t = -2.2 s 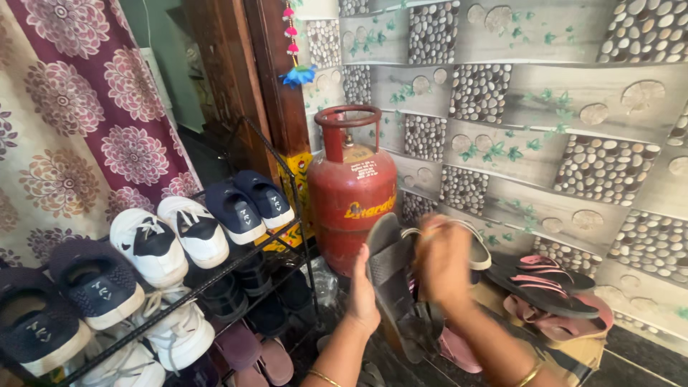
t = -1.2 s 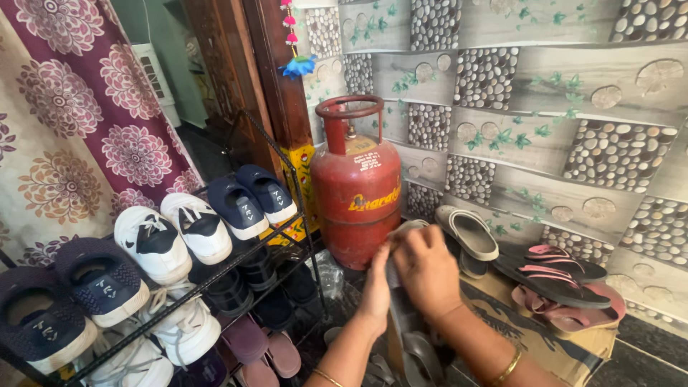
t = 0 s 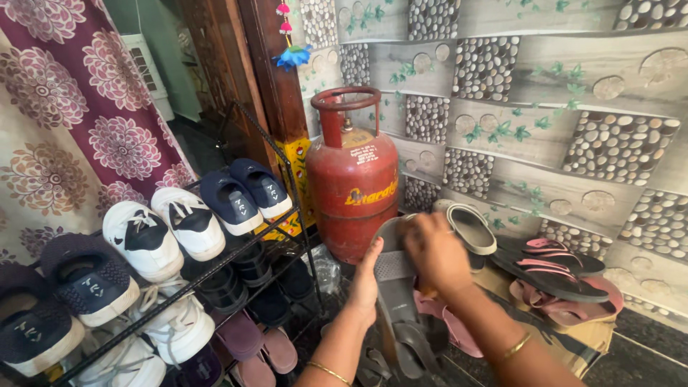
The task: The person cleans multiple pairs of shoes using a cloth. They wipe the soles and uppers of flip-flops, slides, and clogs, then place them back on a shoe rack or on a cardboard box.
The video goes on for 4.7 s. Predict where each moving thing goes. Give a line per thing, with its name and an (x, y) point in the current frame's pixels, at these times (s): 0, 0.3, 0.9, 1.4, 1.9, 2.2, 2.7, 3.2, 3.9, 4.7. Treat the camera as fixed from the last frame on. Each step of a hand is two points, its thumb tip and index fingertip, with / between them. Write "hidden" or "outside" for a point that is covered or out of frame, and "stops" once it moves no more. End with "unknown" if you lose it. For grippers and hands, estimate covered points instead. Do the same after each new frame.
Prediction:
grey strappy sandal: (402, 296) (392, 289) (393, 304) (358, 325) (299, 328) (298, 314) (301, 317) (302, 323) stops
grey strappy sandal: (371, 365) (371, 365) (371, 365) (371, 365) (371, 365) (371, 365) (371, 365) (318, 297) (345, 252) (395, 295)
orange cloth: (411, 224) (447, 236) (435, 313) (407, 352) (358, 382) (332, 355) (345, 338) (400, 325) (384, 285) (403, 259)
left hand: (375, 240)/(394, 237) (358, 238)/(390, 243) (353, 267)/(368, 272) (376, 348)/(374, 353) (319, 339)/(320, 343) (308, 324)/(305, 326) (322, 337)/(312, 341) (372, 363)/(362, 374) (367, 282)/(386, 281) (397, 312)/(406, 299)
right hand: (409, 240)/(416, 228) (477, 201)/(474, 207) (415, 316)/(407, 300) (371, 330)/(377, 324) (334, 345)/(338, 350) (315, 330)/(320, 324) (334, 310)/(334, 310) (387, 303)/(387, 297) (383, 306)/(380, 292) (405, 302)/(398, 267)

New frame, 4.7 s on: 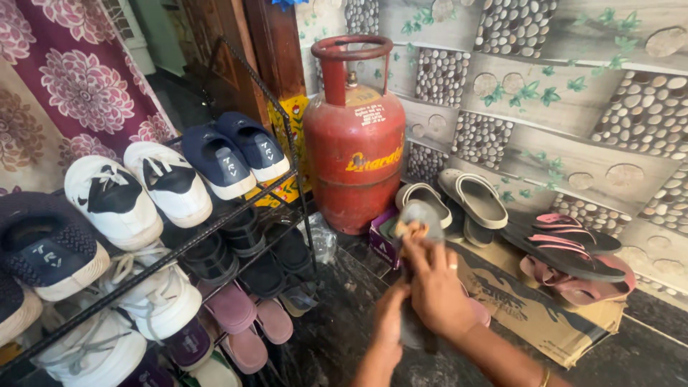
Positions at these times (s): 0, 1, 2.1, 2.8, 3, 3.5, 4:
grey strappy sandal: (415, 274) (392, 294) (354, 289) (361, 288) stops
orange cloth: (411, 230) (415, 244) (404, 317) stops
cream slipper: (218, 375) (218, 375) (218, 375) (213, 377) (211, 377) (204, 368) (208, 367)
left hand: (403, 286)/(412, 272) (380, 303)/(389, 300) (266, 352)/(245, 346) (217, 380)/(195, 378) (225, 384)/(196, 379) (236, 366)/(201, 353) (240, 371)/(211, 355)
right hand: (414, 277)/(407, 238) (415, 264)/(406, 245) (347, 326)/(357, 306) (222, 380)/(217, 372) (226, 372)/(224, 363) (241, 350)/(245, 344) (243, 338)/(240, 315)

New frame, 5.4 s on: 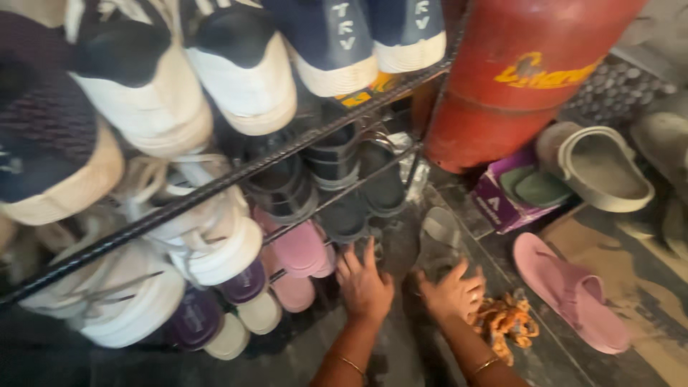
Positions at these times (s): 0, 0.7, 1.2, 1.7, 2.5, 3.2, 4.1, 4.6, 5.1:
grey strappy sandal: (439, 247) (429, 268) (404, 240) (399, 231) stops
orange cloth: (507, 322) (507, 322) (507, 322) (507, 322) (507, 322) (554, 346) (558, 345) outside outside
pink flip-flop: (570, 292) (570, 292) (570, 292) (570, 292) (570, 292) (570, 292) (513, 260) (618, 357) (561, 361)
left hand: (386, 274)/(368, 236) (345, 255)/(335, 238) (355, 278)/(346, 252) (373, 267)/(359, 243) (408, 294)/(394, 253) (502, 332)/(479, 286) (491, 263)/(484, 237) (571, 327)/(550, 271) (575, 357)/(552, 286)
right hand: (414, 275)/(462, 252) (433, 317)/(460, 285) (394, 278)/(418, 241) (385, 253)/(397, 220) (457, 299)/(486, 274) (551, 309)/(548, 301) (518, 366)/(525, 337) outside (630, 251)/(634, 247)

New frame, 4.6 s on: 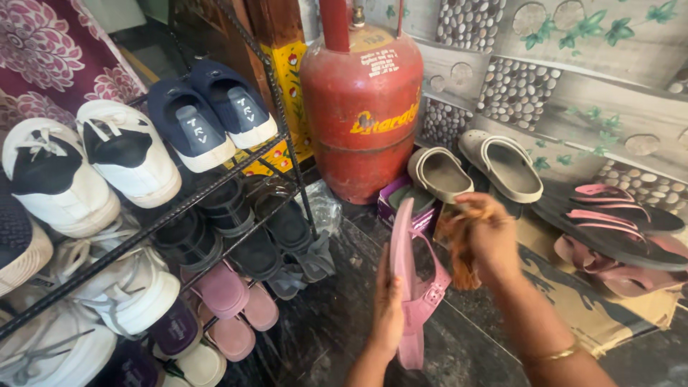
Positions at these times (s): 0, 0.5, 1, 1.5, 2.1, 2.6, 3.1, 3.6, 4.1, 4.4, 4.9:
orange cloth: (462, 242) (409, 215) (405, 215) hidden hidden (421, 197) (415, 312) (375, 305) (431, 326) (421, 287) (421, 287)
pink flip-flop: (414, 285) (400, 303) (379, 290) (360, 283) (389, 287) (381, 290) (358, 270) (334, 272) (347, 294) (296, 308) (253, 345)
left hand: (396, 278)/(389, 247) (420, 301)/(401, 259) (366, 283)/(374, 263) (330, 259)/(375, 256) (368, 277)/(371, 261) (360, 272)/(363, 261) (332, 255)/(331, 248) (308, 260)/(306, 255) (315, 278)/(334, 280) (301, 346)/(290, 335) (191, 382)/(172, 361)
right hand: (470, 214)/(460, 199) (409, 218)/(414, 216) (382, 243)/(374, 239) (387, 273)/(372, 271) (400, 241)/(399, 230) (383, 237)/(383, 229) (386, 257)/(383, 240) (384, 317)/(376, 312) (363, 281)/(359, 270) (315, 285)/(320, 282) (270, 331)/(268, 311)

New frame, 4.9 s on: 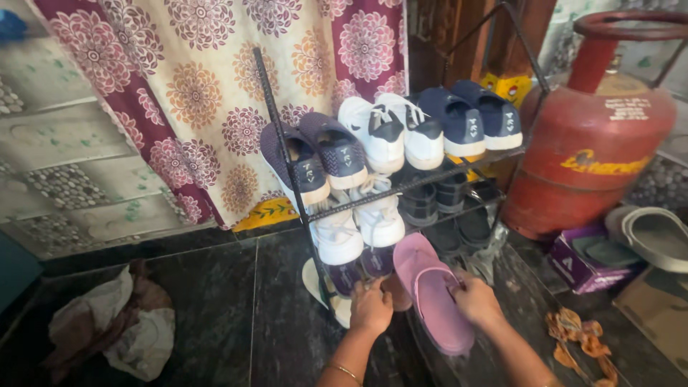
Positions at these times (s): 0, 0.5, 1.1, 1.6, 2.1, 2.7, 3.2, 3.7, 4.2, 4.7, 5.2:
pink flip-flop: (432, 293) (427, 279) (426, 283) (410, 280) (436, 261) (422, 262) (409, 267) (397, 267) (397, 265) (393, 258) (387, 256)
left hand: (391, 293)/(378, 275) (386, 253)/(362, 241) (372, 258)/(348, 242) (409, 275)/(383, 259) (428, 266)/(417, 252) (409, 261)/(399, 252) (401, 271)/(389, 261) (391, 267)/(377, 254) (390, 251)/(386, 253) (381, 280)/(375, 258) (376, 277)/(366, 265)
right hand: (452, 288)/(450, 275) (443, 268)/(444, 262) (444, 273)/(444, 265) (428, 275)/(425, 263) (476, 230)/(475, 243) (451, 243)/(458, 251) (457, 235)/(455, 241) (440, 242)/(450, 256) (432, 251)/(435, 256) (394, 278)/(395, 248) (391, 269)/(390, 245)

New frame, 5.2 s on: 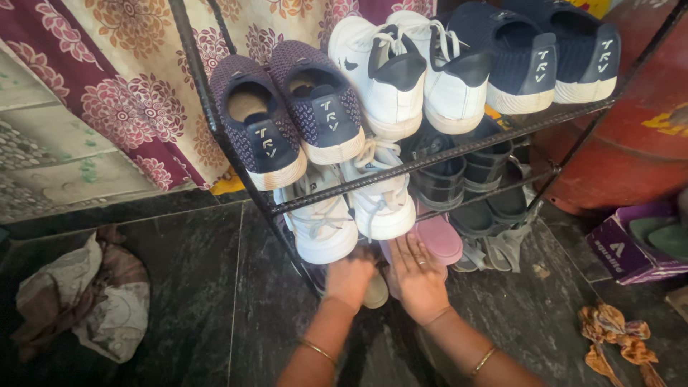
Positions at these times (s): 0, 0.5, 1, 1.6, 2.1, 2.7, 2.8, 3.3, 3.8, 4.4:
purple slipper: (323, 269) (315, 268) (308, 268) hidden hidden hidden hidden (329, 273) (329, 273) (320, 275)
purple slipper: (363, 254) (363, 259) (367, 270) (358, 267) (354, 267) (365, 266) (365, 266) hidden hidden (358, 270)
left hand: (372, 270)/(362, 253) (349, 232)/(339, 219) (347, 239)/(344, 227) (347, 232)/(331, 216) (354, 234)/(336, 214) (356, 246)/(337, 221) (359, 249)/(343, 226) (412, 269)/(402, 242) (411, 267)/(403, 241) (351, 303)/(341, 276)
right hand: (393, 266)/(395, 237) (385, 273)/(385, 243) (392, 269)/(386, 239) (366, 306)/(356, 263) (383, 288)/(361, 262) (374, 291)/(363, 263) (375, 293)/(366, 258) (421, 260)/(434, 228) (420, 261)/(436, 227) (373, 291)/(362, 265)

